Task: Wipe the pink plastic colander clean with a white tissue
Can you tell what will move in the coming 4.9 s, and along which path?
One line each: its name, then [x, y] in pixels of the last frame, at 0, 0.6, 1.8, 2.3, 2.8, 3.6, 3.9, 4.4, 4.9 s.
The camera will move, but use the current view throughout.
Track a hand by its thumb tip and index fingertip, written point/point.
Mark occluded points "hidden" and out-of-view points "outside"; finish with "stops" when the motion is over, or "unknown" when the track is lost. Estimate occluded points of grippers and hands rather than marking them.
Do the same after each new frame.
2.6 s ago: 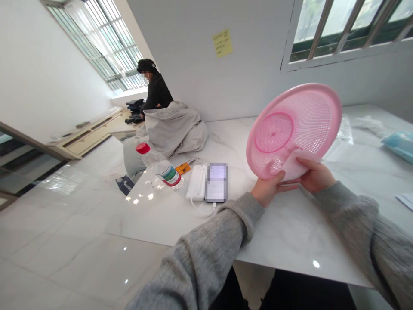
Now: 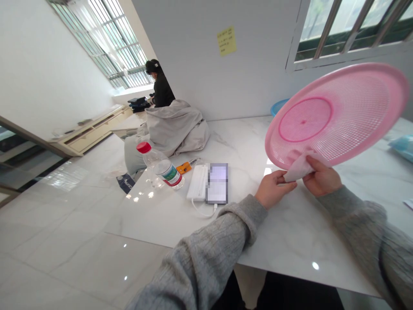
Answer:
pink plastic colander: [334, 116] [312, 121] [304, 127] [273, 148] [263, 153] [265, 145] [261, 142] [276, 143] [294, 150]
white tissue: [299, 167] [299, 168] [297, 167] [293, 168] [290, 172] [287, 170] [285, 173] [290, 172] [265, 165]
left hand: [301, 185]/[296, 176] [300, 184]/[298, 173] [286, 177]/[285, 175] [292, 185]/[302, 185] [286, 181]/[294, 176] [290, 185]/[289, 165] [291, 180]/[286, 163] [284, 176]/[290, 164] [257, 154]/[264, 165]
right hand: [303, 157]/[308, 151] [303, 157]/[305, 152] [304, 158]/[309, 149] [291, 162]/[292, 156] [286, 164]/[284, 159] [286, 161]/[284, 164] [282, 164]/[279, 168] unknown

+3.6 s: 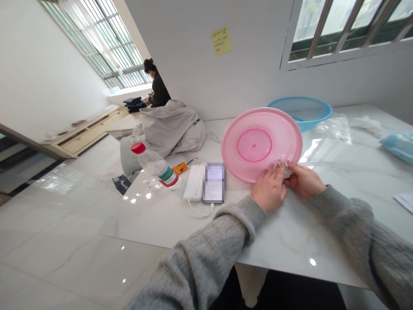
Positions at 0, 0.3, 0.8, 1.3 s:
pink plastic colander: [261, 145] [256, 141] [271, 142] [289, 149]
white tissue: [283, 169] [280, 172] [285, 171] [260, 165]
left hand: [286, 184]/[285, 164] [286, 179]/[281, 162] [280, 176]/[285, 164] [252, 154]/[259, 165]

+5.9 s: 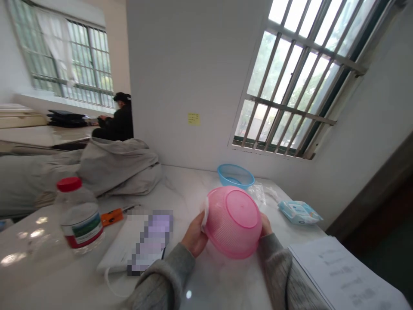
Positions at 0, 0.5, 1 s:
pink plastic colander: [234, 221] [237, 212] hidden
white tissue: [205, 213] [208, 221] hidden
left hand: [209, 207]/[214, 205] [205, 210]/[220, 216] [197, 206]/[198, 199]

